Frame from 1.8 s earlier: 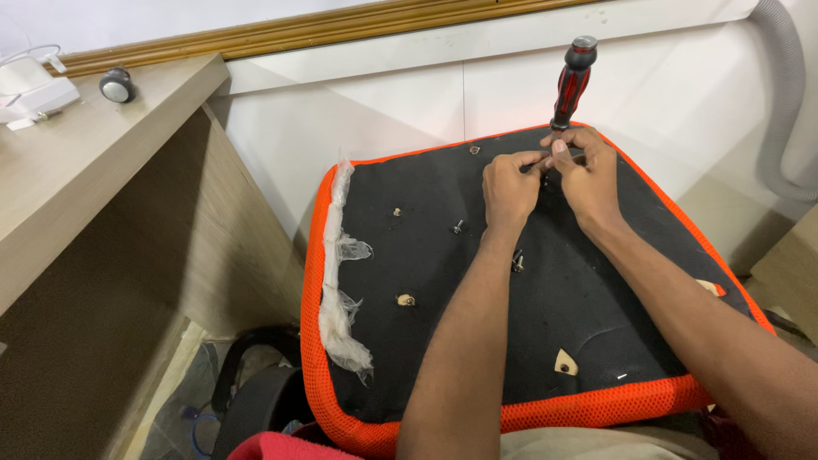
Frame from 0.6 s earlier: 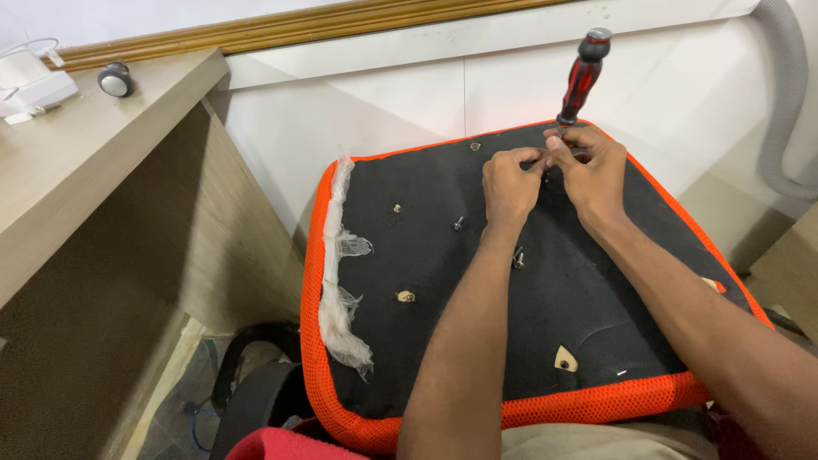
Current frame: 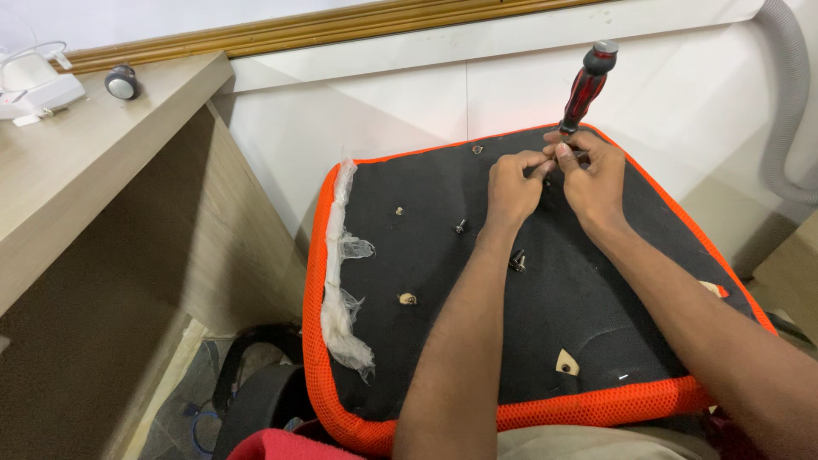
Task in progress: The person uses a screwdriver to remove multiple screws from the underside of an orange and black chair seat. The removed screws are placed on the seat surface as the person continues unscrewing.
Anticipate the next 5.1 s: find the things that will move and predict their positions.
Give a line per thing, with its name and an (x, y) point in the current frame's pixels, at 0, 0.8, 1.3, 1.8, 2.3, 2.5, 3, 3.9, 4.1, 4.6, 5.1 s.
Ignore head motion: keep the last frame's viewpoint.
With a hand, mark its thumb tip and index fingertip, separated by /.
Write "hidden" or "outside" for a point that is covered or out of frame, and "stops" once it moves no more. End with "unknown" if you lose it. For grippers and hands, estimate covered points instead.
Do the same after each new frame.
red and black screwdriver: (579, 103) (568, 112) (552, 114) (541, 123) (644, 105) (657, 109) (657, 113) (646, 116) stops
black screw: (547, 181) (546, 183) (549, 183) (548, 182) hidden hidden hidden (524, 213) (514, 219) (491, 230) (470, 241)
left hand: (550, 163)/(552, 157) (545, 170)/(539, 162) (543, 168)/(546, 162) (548, 163)/(538, 165) (545, 177)/(552, 161) (546, 179)/(547, 163) (526, 147)/(517, 173) (521, 227)/(516, 210) (470, 226)/(470, 214) (523, 146)/(510, 138) (483, 127)/(470, 141)
right hand: (558, 146)/(547, 140) (550, 150)/(545, 140) (551, 148)/(544, 143) (543, 153)/(547, 146) (593, 133)/(590, 137) (603, 132)/(602, 135) (606, 134)/(603, 136) (597, 139)/(592, 142) (599, 140)/(594, 142) (600, 137)/(596, 138) (595, 137)/(589, 142)

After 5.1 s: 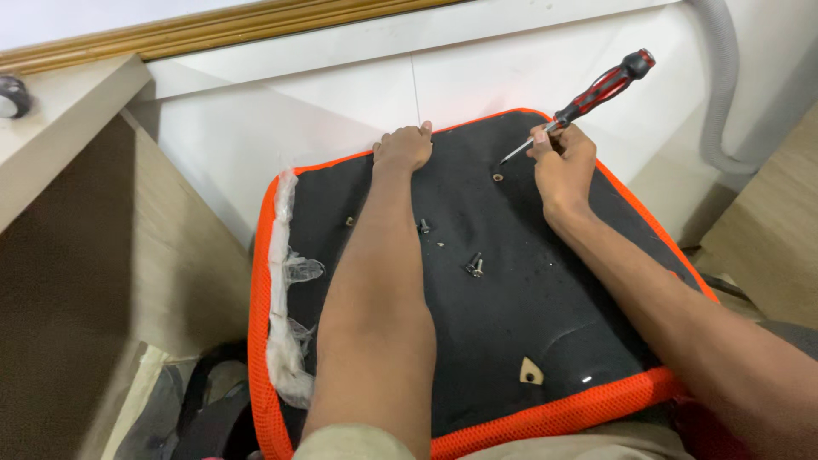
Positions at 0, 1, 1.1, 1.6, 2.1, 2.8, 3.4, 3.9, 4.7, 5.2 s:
red and black screwdriver: (583, 103) (467, 86) (454, 83) (442, 95) (452, 102) (454, 106) (442, 106) (450, 102) (435, 104) (434, 107)
orange and black chair seat: (476, 276) (490, 312) (484, 307) (470, 303) stops
black screw: (417, 159) (417, 159) (417, 159) (417, 159) (413, 177) (413, 178) (412, 179) (414, 179) (419, 176) (421, 174)
left hand: (427, 125)/(416, 140) (414, 160)/(411, 166) (410, 157)/(414, 160) (407, 167)/(422, 149) (437, 158)/(442, 154) (441, 156)/(447, 155) (444, 153)/(443, 159) (447, 153)/(445, 151) (434, 155)/(439, 150) (443, 150)/(446, 146)
right hand: (538, 131)/(533, 137) (445, 119)/(445, 124) (437, 119)/(440, 126) (433, 129)/(436, 129) (438, 138)/(446, 136) (438, 138)/(449, 139) (434, 141)/(440, 139) (438, 138)/(445, 138) (433, 135)/(440, 134) (435, 138)/(439, 139)

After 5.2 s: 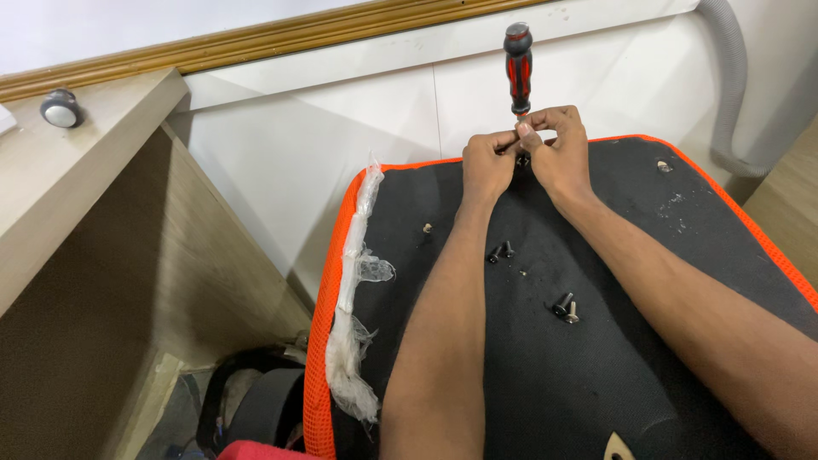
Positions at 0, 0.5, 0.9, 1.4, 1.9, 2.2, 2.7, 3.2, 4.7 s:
red and black screwdriver: (520, 92) (531, 87) (543, 90) (534, 87) (538, 88) (547, 84) (543, 86) stops
right hand: (519, 127)/(522, 129) (529, 127)/(523, 121) (526, 126)/(531, 125) (530, 125)/(523, 123) (530, 128)/(530, 124) (535, 125)/(532, 123) (528, 122)/(534, 118) (536, 122)/(532, 120) (526, 123)/(527, 121)

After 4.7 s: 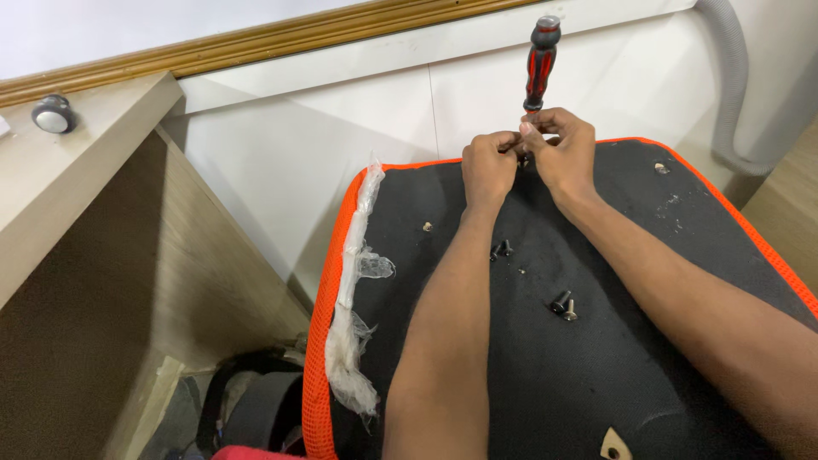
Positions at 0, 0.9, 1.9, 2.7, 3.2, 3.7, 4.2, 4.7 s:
red and black screwdriver: (536, 88) (558, 88) (539, 87) (537, 92) (544, 94) (530, 91) (526, 93) (549, 88)

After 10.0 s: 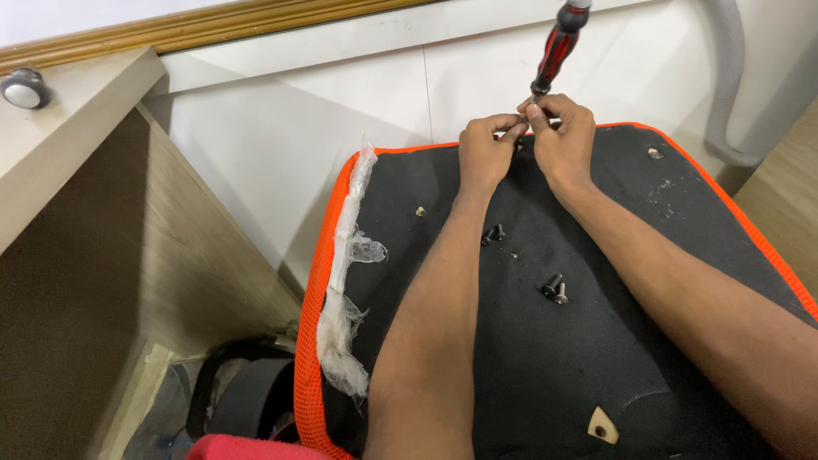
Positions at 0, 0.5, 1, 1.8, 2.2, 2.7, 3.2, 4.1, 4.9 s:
red and black screwdriver: (547, 70) (538, 71) (532, 67) (543, 67) (548, 69) (569, 69) (616, 73) (619, 73) (586, 47)
orange and black chair seat: (546, 291) (546, 291) (546, 291) (546, 291) (546, 291) (546, 291) (546, 291) (546, 291) (541, 276)
black screw: (519, 144) (518, 146) (518, 145) (518, 144) (517, 147) (515, 146) (509, 148) (484, 179) (484, 179)
left hand: (524, 124)/(522, 119) (520, 123)/(518, 121) (523, 122)/(516, 120) (520, 129)/(519, 126) (498, 145)/(518, 118) (513, 147)/(521, 129) (509, 129)/(518, 130) (496, 141)/(501, 137) (455, 128)/(449, 131)
right hand: (531, 107)/(525, 109) (523, 105)/(523, 104) (528, 107)/(519, 106) (524, 108)/(526, 106) (532, 112)/(524, 109) (542, 108)/(537, 101) (572, 107)/(569, 100) (571, 105)/(567, 100) (546, 77)/(544, 78)

